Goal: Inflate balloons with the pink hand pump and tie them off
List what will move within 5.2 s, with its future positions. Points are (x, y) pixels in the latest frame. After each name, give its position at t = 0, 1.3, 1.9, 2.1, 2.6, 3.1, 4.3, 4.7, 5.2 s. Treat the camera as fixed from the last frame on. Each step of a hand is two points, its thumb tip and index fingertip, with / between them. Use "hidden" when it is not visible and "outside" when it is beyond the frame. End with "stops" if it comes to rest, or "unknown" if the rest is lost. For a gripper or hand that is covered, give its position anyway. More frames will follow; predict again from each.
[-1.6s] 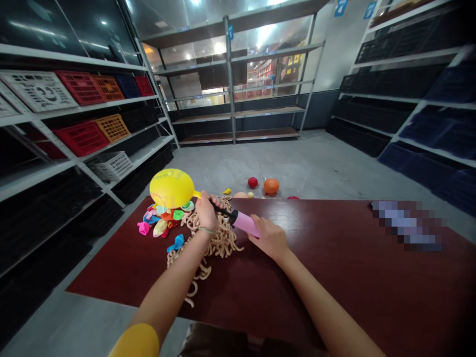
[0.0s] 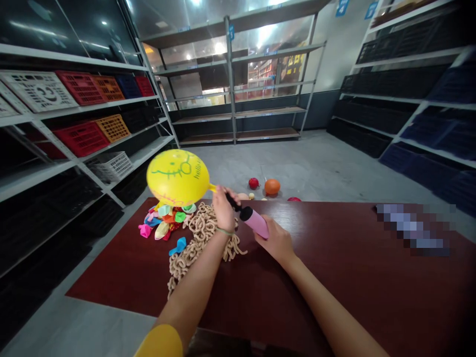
yellow printed balloon: (178, 178) (179, 173) (159, 163) (183, 186) (173, 177) (153, 185) (193, 176) (175, 144) (197, 179)
pink hand pump: (253, 220) (251, 223) (250, 223) (250, 223) (251, 222) (243, 226) (258, 219) (255, 221) (254, 221)
left hand: (217, 183)/(225, 192) (214, 190)/(220, 199) (203, 182)/(209, 192) (224, 196)/(232, 207) (212, 187)/(217, 196) (196, 193)/(200, 201) (234, 192)/(240, 198) (215, 168)/(220, 175) (220, 179)/(228, 189)

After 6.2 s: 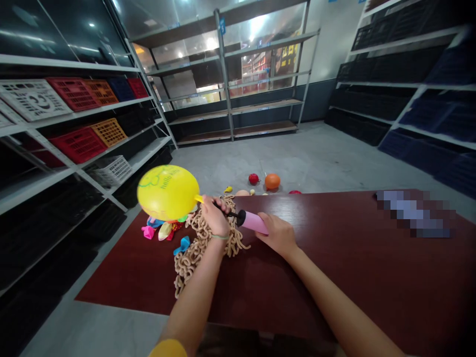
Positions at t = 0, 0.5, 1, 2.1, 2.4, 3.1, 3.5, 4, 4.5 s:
yellow printed balloon: (168, 192) (138, 176) (175, 189) (196, 164) (175, 172) (154, 169) (201, 177) (176, 190) (169, 182)
left hand: (207, 193)/(214, 202) (191, 186)/(199, 195) (200, 185)/(208, 194) (225, 185)/(235, 195) (200, 174)/(209, 184) (190, 171)/(198, 180) (223, 193)/(230, 201) (218, 183)/(225, 191) (203, 183)/(210, 189)

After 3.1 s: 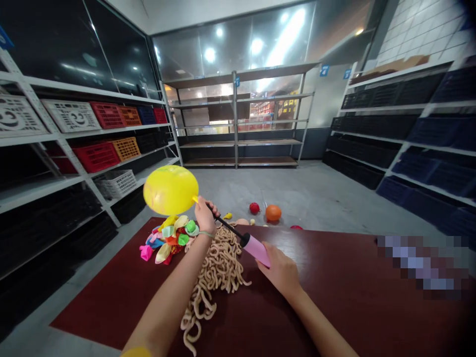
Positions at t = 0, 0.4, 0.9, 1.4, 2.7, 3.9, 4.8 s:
yellow printed balloon: (171, 189) (210, 201) (186, 211) (181, 202) (179, 190) (191, 197) (185, 213)
left hand: (202, 195)/(208, 204) (229, 219)/(235, 228) (226, 209)/(232, 217) (211, 207)/(217, 214) (213, 199)/(220, 208) (210, 204)/(216, 211) (223, 218)/(231, 227)

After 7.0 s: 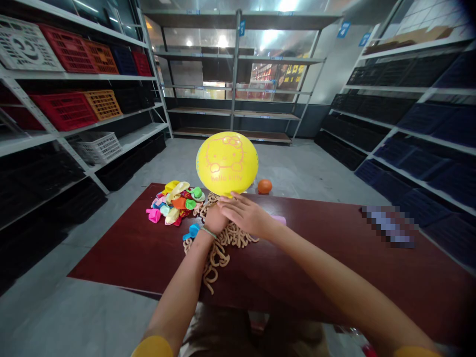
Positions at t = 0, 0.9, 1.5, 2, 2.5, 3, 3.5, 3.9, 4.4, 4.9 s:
yellow printed balloon: (227, 164) (251, 180) (257, 184) (251, 184) (255, 184) (260, 192) (258, 182) (251, 181) (235, 172) (232, 176)
beige tie string: hidden hidden hidden (255, 228) (266, 189) (238, 173) (234, 195) (237, 192) (237, 193) (234, 198)
left hand: (230, 205)/(231, 208) (225, 196)/(227, 208) (233, 206)/(233, 208) (239, 205)/(237, 209) (240, 205)/(239, 208) (239, 205)/(238, 206) (233, 199)/(233, 200) (229, 194)/(229, 197) stops
right hand: (230, 217)/(218, 213) (238, 197)/(233, 197) (251, 222)/(237, 218) (263, 231)/(261, 231) (277, 172)/(273, 172) (248, 152)/(245, 155) (245, 190)/(243, 192) (251, 194)/(250, 195) (249, 195)/(248, 195) (241, 192)/(236, 190)

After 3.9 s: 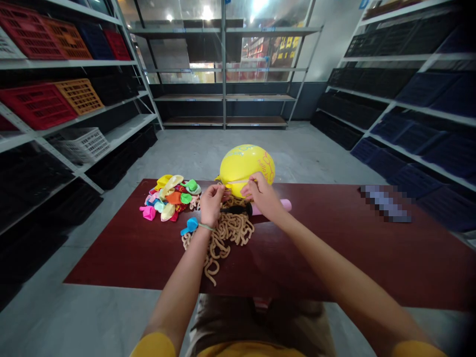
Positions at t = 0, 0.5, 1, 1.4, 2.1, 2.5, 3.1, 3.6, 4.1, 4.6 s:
yellow printed balloon: (247, 170) (229, 160) (226, 165) (237, 168) (236, 171) (238, 171) (233, 173) (236, 172) (246, 171) (240, 169)
beige tie string: (233, 182) (233, 183) (230, 189) (227, 190) (242, 190) (241, 189) (247, 189) (229, 186) (237, 197) (237, 193)
left hand: (225, 185)/(224, 188) (227, 186)/(225, 191) (224, 187)/(223, 191) (223, 189)/(220, 190) (241, 200)/(241, 201) (237, 192)/(235, 200) (245, 201)/(243, 206) (239, 195)/(238, 206) (237, 191)/(237, 204) (239, 193)/(238, 198)
right hand: (247, 183)/(247, 184) (246, 184)/(244, 184) (237, 182)/(232, 180) (235, 190)/(234, 191) (244, 176)/(242, 177) (241, 178)/(243, 178) (238, 179)/(240, 178) (233, 182)/(231, 181) (243, 194)/(245, 195) (250, 198)/(248, 199)

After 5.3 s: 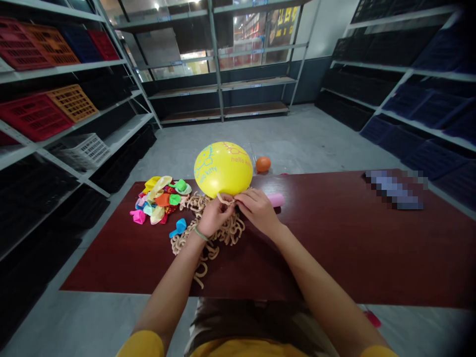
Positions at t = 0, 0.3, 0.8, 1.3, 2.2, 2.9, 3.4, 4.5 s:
yellow printed balloon: (223, 170) (226, 170) (226, 170) (218, 172) (226, 171) (236, 166) (237, 138) hidden
pink hand pump: (274, 200) (274, 200) (274, 200) (274, 200) (274, 200) (274, 200) (250, 204) (217, 215)
beige tie string: (228, 202) (228, 204) (224, 202) (224, 208) (228, 204) (230, 193) (244, 149) hidden
left hand: (234, 205)/(233, 203) (232, 207)/(233, 204) (230, 202)/(229, 201) (228, 206)/(230, 204) (230, 205)/(232, 203) (228, 192)/(227, 190) (247, 158)/(245, 153) (176, 237)/(176, 236)
right hand: (239, 202)/(234, 201) (238, 203)/(235, 205) (236, 204)/(235, 205) (236, 204)/(231, 201) (243, 203)/(241, 205) (252, 196)/(250, 195) (256, 210)/(249, 195) (228, 220)/(225, 205)

